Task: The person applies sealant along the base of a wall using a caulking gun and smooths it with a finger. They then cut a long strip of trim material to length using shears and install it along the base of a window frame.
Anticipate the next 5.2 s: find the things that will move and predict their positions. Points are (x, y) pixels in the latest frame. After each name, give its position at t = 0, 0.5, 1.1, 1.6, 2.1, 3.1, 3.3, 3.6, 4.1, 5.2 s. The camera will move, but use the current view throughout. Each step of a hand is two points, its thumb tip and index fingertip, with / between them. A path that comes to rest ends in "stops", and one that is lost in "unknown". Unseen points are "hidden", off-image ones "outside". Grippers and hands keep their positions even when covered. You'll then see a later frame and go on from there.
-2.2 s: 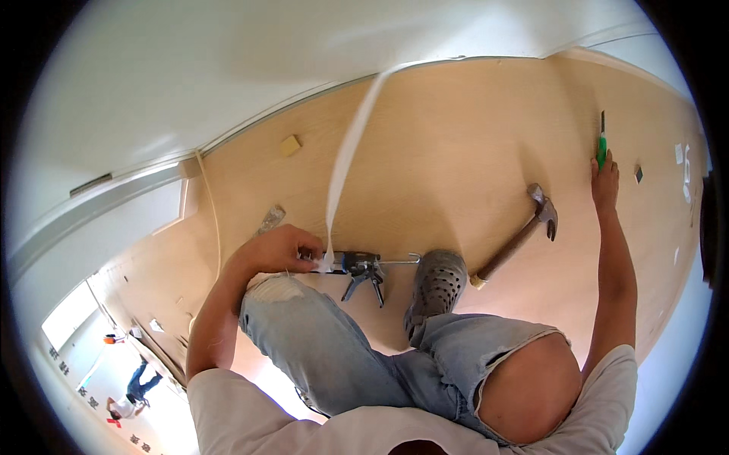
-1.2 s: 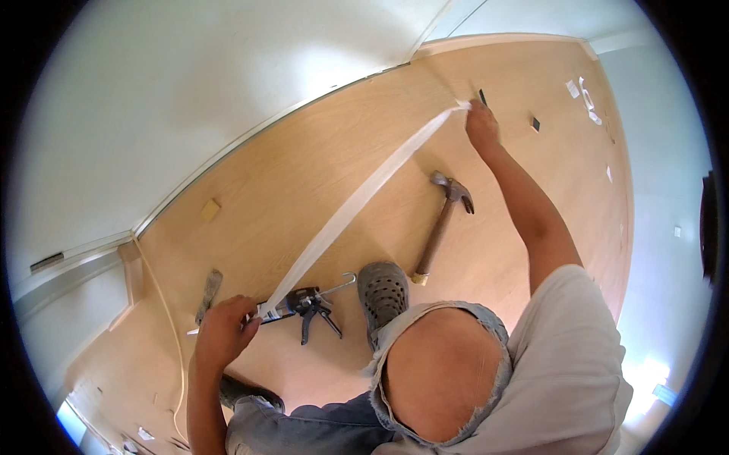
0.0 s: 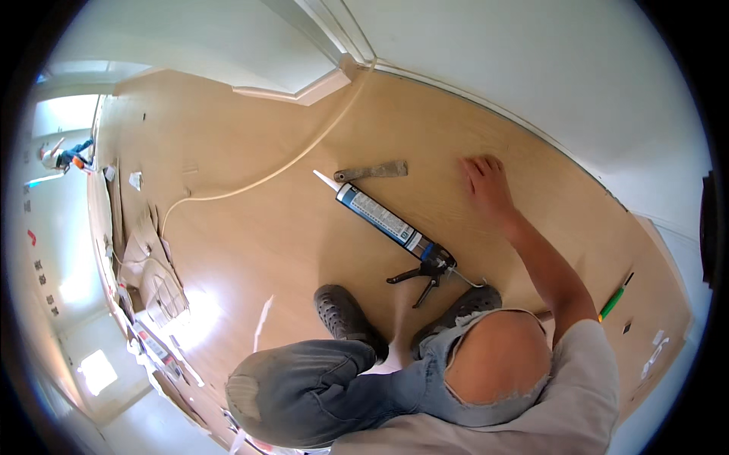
white backing strip: (263, 322) (244, 303) stops
caulking gun: (393, 227) (395, 219) (387, 215) (487, 168) (444, 166) (377, 214) (366, 215) (358, 214) (353, 211) (368, 212)
crumpled white tissue: hidden hidden (323, 252) (434, 181) (398, 179) (357, 242) (348, 244) (347, 244) (354, 243) (355, 242)
left hand: (261, 405)/(266, 406) (258, 292)/(258, 290) (337, 210)/(350, 212) (444, 136)/(451, 151) (405, 136)/(414, 150) (343, 207)/(359, 214) (337, 208)/(354, 216) (334, 206)/(353, 214) (338, 205)/(357, 212) (340, 206)/(357, 214)
right hand: (467, 178)/(464, 162) (415, 258)/(422, 225) (428, 254)/(427, 214) (532, 281)/(535, 266) (500, 237)/(506, 245) (337, 100)/(357, 73) (329, 100)/(349, 74) (318, 97)/(326, 80) (322, 96)/(333, 78) (336, 97)/(349, 72)

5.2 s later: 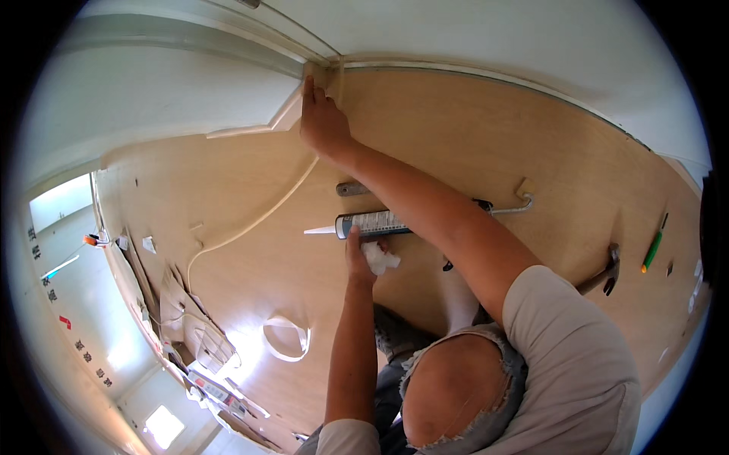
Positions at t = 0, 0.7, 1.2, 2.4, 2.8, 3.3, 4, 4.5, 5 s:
caulking gun: (385, 222) (392, 222) (390, 219) (414, 219) (624, 346) (558, 384) (553, 387) hidden hidden
crumpled white tissue: (380, 258) (381, 258) (382, 254) (223, 203) (231, 231) (257, 219) (302, 210) (344, 234) hidden
metal putty knife: (352, 189) (352, 189) (352, 189) (352, 189) (352, 189) (352, 189) (370, 194) (317, 282) (273, 359)
left hand: (354, 226)/(374, 228) (352, 229)/(374, 234) (358, 222)/(377, 224) (186, 162)/(209, 145) (253, 209)/(251, 198) (300, 199)/(300, 185) (349, 203)/(359, 184) (345, 250)/(340, 239) (262, 348)/(269, 346)
right hand: (313, 114)/(317, 82) (315, 77)/(317, 80) (392, 218)/(374, 198) (454, 219)/(439, 171) (589, 339)/(621, 313) (547, 389)/(563, 395) (593, 289)/(608, 278) (636, 332)/(664, 272) (654, 320)/(655, 302)

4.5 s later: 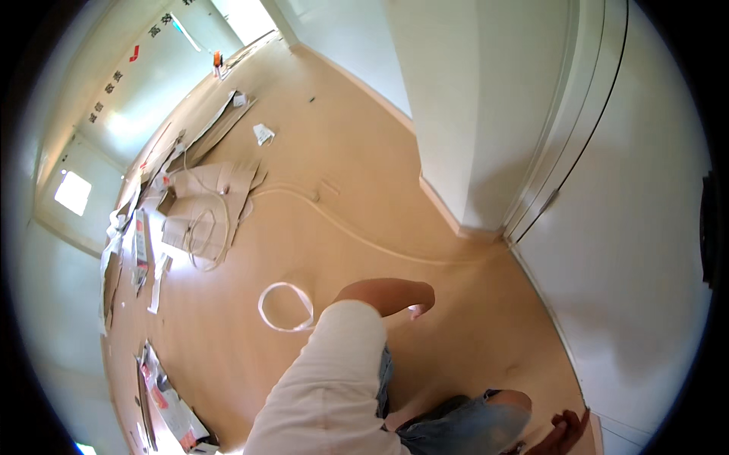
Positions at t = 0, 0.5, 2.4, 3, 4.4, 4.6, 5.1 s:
crumpled white tissue: (415, 311) hidden hidden hidden hidden hidden (184, 104)
metal putty knife: (408, 319) (336, 326) hidden hidden hidden hidden hidden
left hand: (407, 317)/(407, 310) (318, 310)/(318, 313) unknown
right hand: (559, 417)/(576, 405) (552, 453)/(555, 447) unknown

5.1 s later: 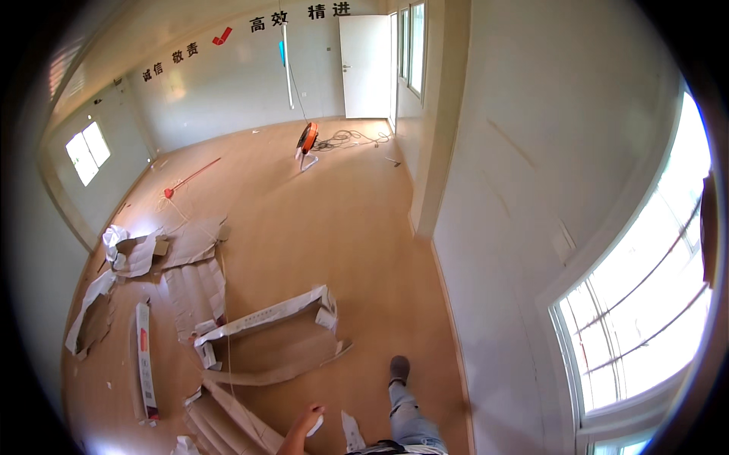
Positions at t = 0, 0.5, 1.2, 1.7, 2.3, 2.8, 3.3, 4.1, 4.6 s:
crumpled white tissue: (314, 425) (305, 328) (303, 227) (320, 190) (313, 149) hidden hidden hidden hidden
yellow-handled shears: hidden hidden (377, 149) (377, 149) (377, 149) (377, 149) (377, 149) (394, 146) (385, 137)
left hand: (322, 411)/(321, 410) (320, 347)/(319, 353) (306, 217)/(307, 221) (321, 185)/(322, 188) (315, 146)/(315, 148) (323, 127)/(322, 131) (343, 130)/(341, 133) (340, 134)/(339, 137) (354, 151)/(354, 155)
right hand: outside (467, 301)/(466, 305) (420, 256)/(421, 261) (409, 155)/(408, 158) (389, 155)/(391, 159) (386, 139)/(389, 143) (378, 148)/(381, 149) (395, 146)/(398, 149) (388, 139)/(388, 139)

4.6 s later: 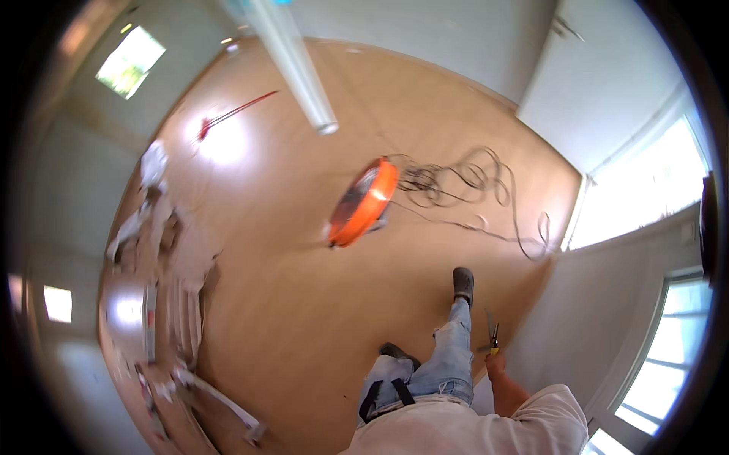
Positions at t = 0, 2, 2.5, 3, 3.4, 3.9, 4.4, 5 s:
yellow-handled shears: (493, 342) (219, 371) (187, 417) (213, 449) (208, 450) outside outside outside
left hand: (337, 415)/(336, 415) outside outside outside outside outside outside outside
right hand: (488, 356)/(493, 349) (221, 371)/(222, 369) (189, 416)/(189, 416) (214, 450)/(214, 448) outside/(216, 454) outside outside outside

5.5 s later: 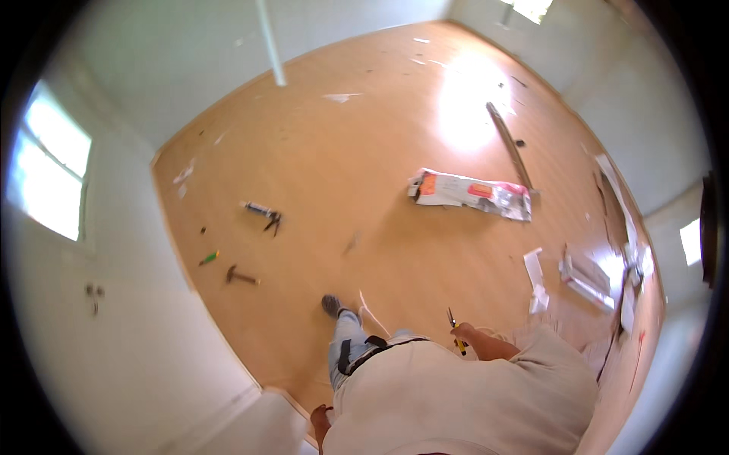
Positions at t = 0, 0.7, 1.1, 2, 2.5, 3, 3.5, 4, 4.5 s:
crumpled white tissue: (327, 420) (236, 316) hidden hidden hidden (381, 375) (410, 402) (379, 301) (298, 347)
yellow-handled shears: (456, 331) (403, 249) (382, 164) (330, 134) (303, 121) (291, 150) (250, 173) (236, 216) (227, 238)
white door with lever handle: (137, 353) (137, 353) (137, 353) (106, 359) (202, 413) outside outside outside outside
left hand: (329, 403)/(331, 403) (228, 292)/(230, 293) (180, 320)/(173, 325) (141, 283)/(129, 289) (243, 307)/(236, 330) (361, 400)/(391, 418) (397, 431)/(423, 441) (363, 320)/(366, 315) (284, 347)/(290, 347)
right hand: (453, 331)/(456, 335) (404, 258)/(409, 261) (374, 165)/(378, 167) (341, 174)/(345, 175) (299, 123)/(303, 124) (292, 153)/(294, 151) (252, 179)/(255, 177) (239, 220)/(237, 219) (228, 243)/(231, 239)

